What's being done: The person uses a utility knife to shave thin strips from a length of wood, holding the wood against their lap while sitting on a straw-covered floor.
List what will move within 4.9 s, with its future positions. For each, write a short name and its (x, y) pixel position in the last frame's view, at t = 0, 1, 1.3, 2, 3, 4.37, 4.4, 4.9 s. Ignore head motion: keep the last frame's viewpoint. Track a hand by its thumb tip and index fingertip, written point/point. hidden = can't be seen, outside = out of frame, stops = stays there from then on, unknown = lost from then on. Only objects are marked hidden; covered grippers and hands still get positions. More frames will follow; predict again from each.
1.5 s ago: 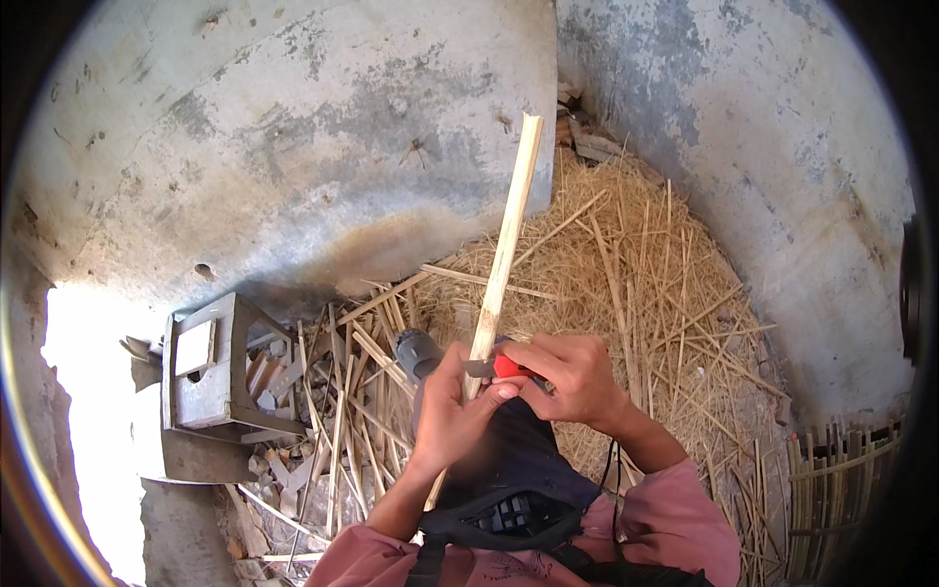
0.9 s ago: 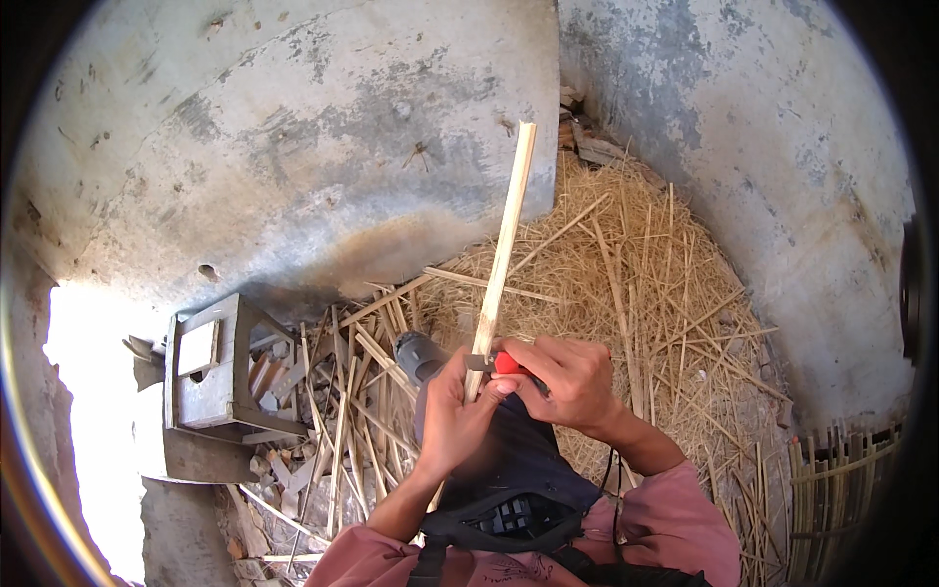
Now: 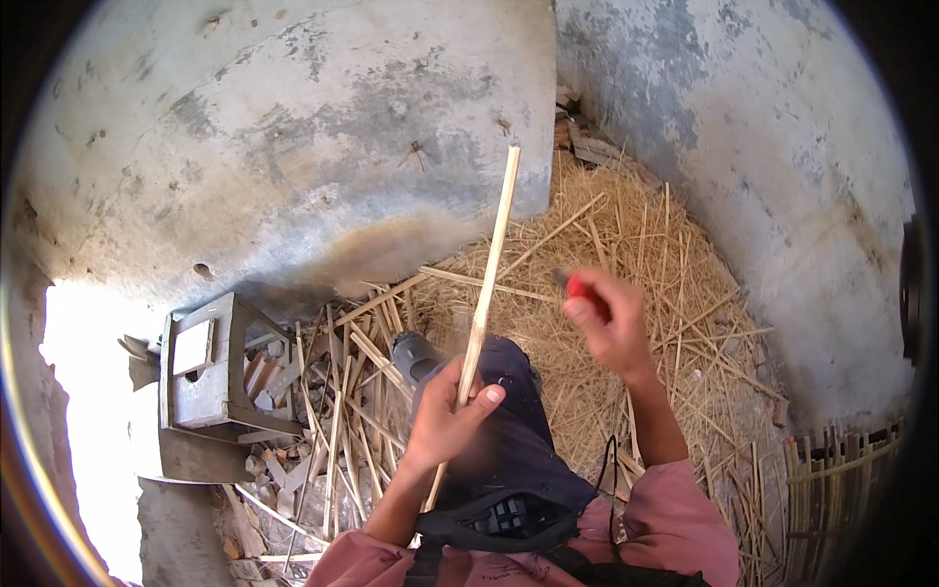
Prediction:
long pale bamboo strip: (477, 335) (488, 338) (488, 339) (485, 339) (495, 326) (501, 348) (497, 344) (491, 326)
red utility knife: (584, 295) (508, 366) (511, 361) (564, 311) (516, 365) (659, 235) (655, 230) (531, 348)
left hand: (499, 389)/(486, 380) (519, 383)/(503, 371) (516, 376)/(499, 368) (498, 383)/(485, 383) (512, 375)/(480, 366) (495, 372)/(481, 383) (497, 371)/(484, 383) (493, 367)/(488, 375)
right hand: (564, 299)/(566, 283) (495, 383)/(504, 357) (497, 374)/(508, 350) (544, 321)/(549, 302) (502, 374)/(510, 354) (623, 233)/(626, 231) (633, 225)/(635, 225) (511, 365)/(519, 339)

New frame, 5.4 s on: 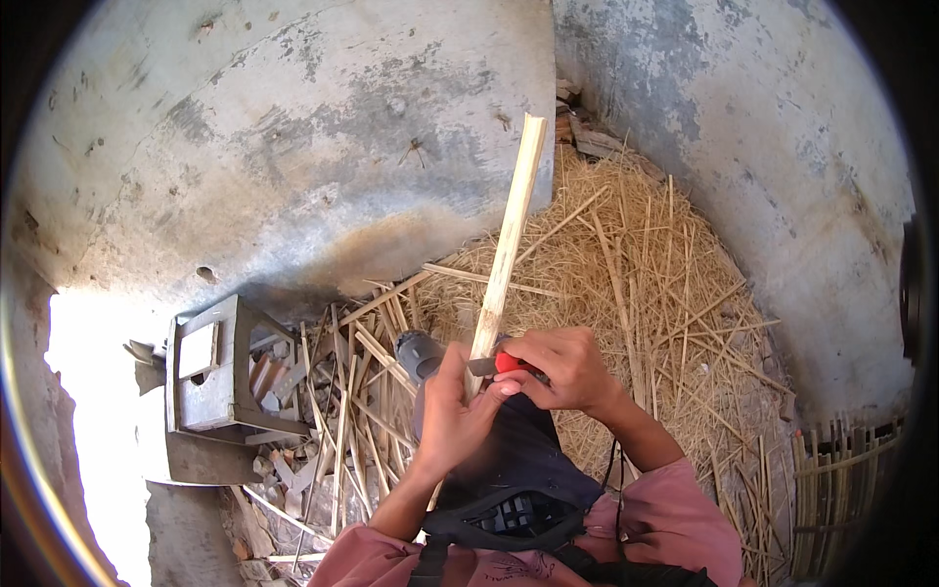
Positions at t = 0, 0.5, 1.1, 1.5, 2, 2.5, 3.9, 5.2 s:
long pale bamboo strip: (489, 323) (487, 328) (490, 328) (464, 333) (503, 334) (503, 317) (498, 307) (489, 309)
red utility knife: (512, 364) (512, 359) (522, 344) (610, 254) (565, 306) (566, 305) (515, 360) (506, 371)
left hand: (519, 379)/(490, 359) (515, 371)/(489, 362) (504, 368)/(478, 370) (472, 365)/(461, 379) (507, 373)/(494, 380) (487, 378)/(499, 385) (518, 377)/(501, 360) (520, 393)/(504, 364)
right hand: (502, 376)/(507, 351) (501, 370)/(508, 348) (521, 333)/(532, 317) (591, 260)/(583, 247) (520, 317)/(514, 304) (541, 318)/(540, 300) (511, 366)/(512, 348) (495, 386)/(498, 356)

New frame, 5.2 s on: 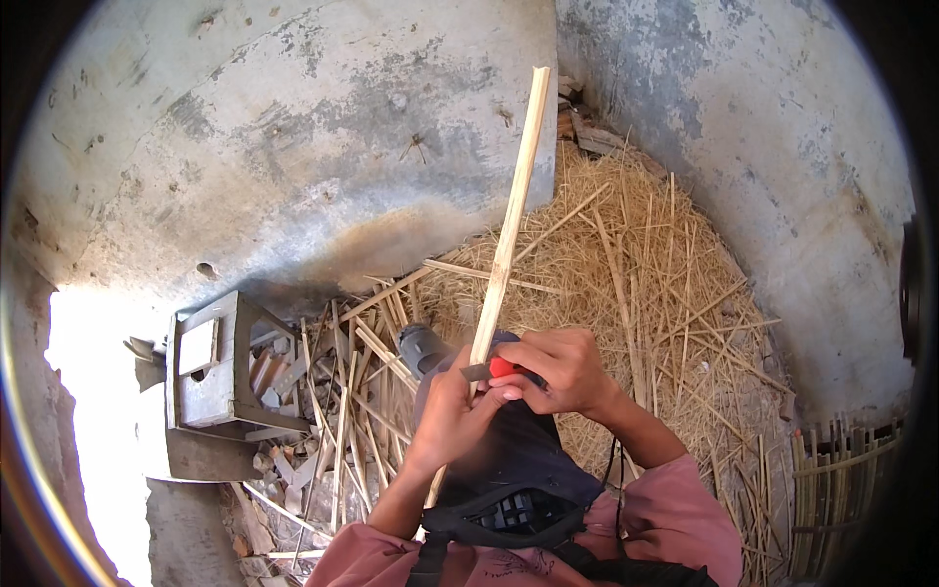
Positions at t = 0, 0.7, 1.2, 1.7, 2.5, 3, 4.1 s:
long pale bamboo strip: (491, 305) (500, 323) (494, 314) (491, 305) (486, 306) (506, 332) (493, 330)
red utility knife: (508, 368) (571, 280) (547, 322) (508, 367) (511, 356) (587, 260) (591, 277)
left hand: (522, 391)/(506, 361) (509, 388)/(490, 376) (502, 384)/(489, 396) (517, 387)/(515, 377) (509, 377)/(493, 360) (513, 386)/(490, 394) (492, 377)/(486, 392)
right hand: (497, 383)/(500, 353) (549, 281)/(556, 265) (528, 336)/(536, 318) (500, 381)/(501, 351) (506, 368)/(507, 346) (568, 263)/(577, 245) (571, 286)/(577, 273)

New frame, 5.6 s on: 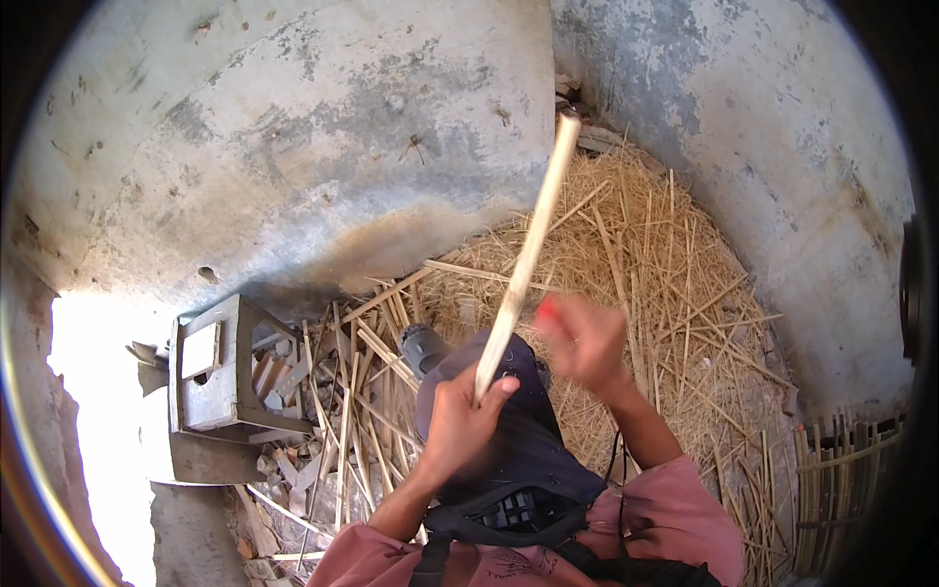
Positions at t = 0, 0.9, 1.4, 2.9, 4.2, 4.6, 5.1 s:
long pale bamboo strip: (502, 327) (492, 312) (498, 315) (487, 332) (470, 286) (463, 277) (431, 279)
red utility knife: (553, 314) (506, 370) (510, 365) (605, 216) (511, 250) (510, 209) (459, 310)
left hand: (512, 380)/(503, 373) (523, 389)/(510, 373) (518, 381)/(508, 369) (496, 372)/(485, 372) (486, 348)/(471, 341) (460, 367)/(476, 371) (422, 372)/(444, 380)
right hand: (536, 312)/(545, 299) (497, 386)/(501, 358) (505, 376)/(510, 356) (599, 213)/(590, 214) (473, 269)/(476, 257) (474, 227)/(483, 230) (436, 337)/(451, 307)

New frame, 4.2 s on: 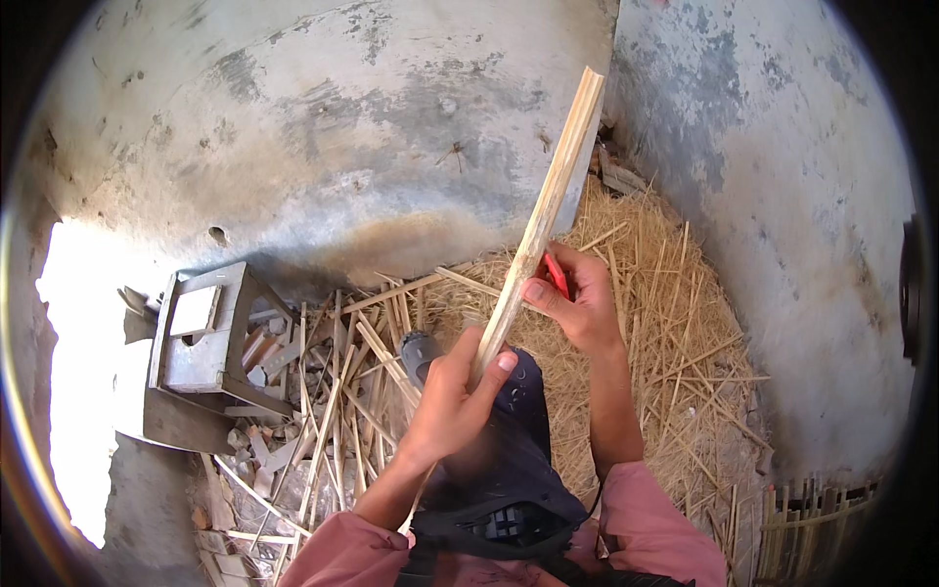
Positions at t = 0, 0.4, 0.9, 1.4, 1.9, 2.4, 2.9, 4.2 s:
long pale bamboo strip: (509, 299) (505, 290) (473, 287) (465, 292) (487, 352) (467, 323) (469, 314) (480, 364)
red utility knife: (556, 273) (565, 235) (496, 321) (493, 325) (620, 203) (489, 335) (497, 340) (633, 210)
left hand: (513, 362)/(497, 353) (485, 376)/(495, 383) (450, 375)/(464, 387) (447, 374)/(455, 398) (460, 420)/(468, 428) (435, 386)/(453, 407) (444, 385)/(460, 374) (444, 426)/(454, 417)
right hand: (519, 284)/(520, 273) (529, 245)/(533, 249) (470, 343)/(487, 316) (462, 340)/(483, 318) (613, 197)/(595, 208) (471, 349)/(485, 327) (476, 355)/(492, 332) (632, 203)/(617, 212)

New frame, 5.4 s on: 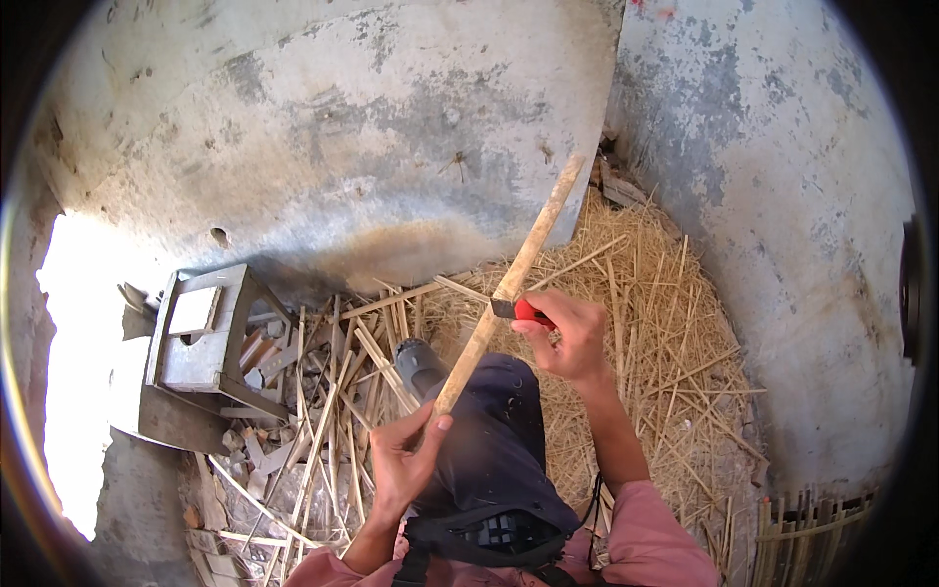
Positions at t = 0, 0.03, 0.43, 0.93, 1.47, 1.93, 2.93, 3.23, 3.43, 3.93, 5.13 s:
long pale bamboo strip: (472, 352) (472, 352) (441, 371) (439, 334) (415, 377) (414, 384) (464, 302) (460, 293) (455, 298) (436, 298) (412, 300)
red utility knife: (531, 311) (531, 311) (616, 224) (555, 194) (516, 177) (559, 144) (541, 186) (538, 210) (526, 221) (488, 232) (456, 249)
left hand: (446, 419)/(436, 401) (445, 418)/(435, 401) (417, 423)/(424, 416) (404, 407)/(439, 409) (391, 434)/(417, 428) (383, 438)/(420, 442) (478, 269)/(490, 288) (471, 251)/(490, 271) (463, 269)/(484, 276) (448, 291)/(464, 295) (414, 295)/(426, 323)
right hand: (510, 322)/(523, 303) (509, 320)/(521, 302) (612, 221)/(602, 223) (510, 194)/(509, 154) (469, 179)/(478, 179) (511, 116)/(512, 118) (506, 168)/(494, 165) (497, 211)/(494, 195) (484, 225)/(485, 212) (471, 232)/(469, 221) (437, 257)/(444, 243)

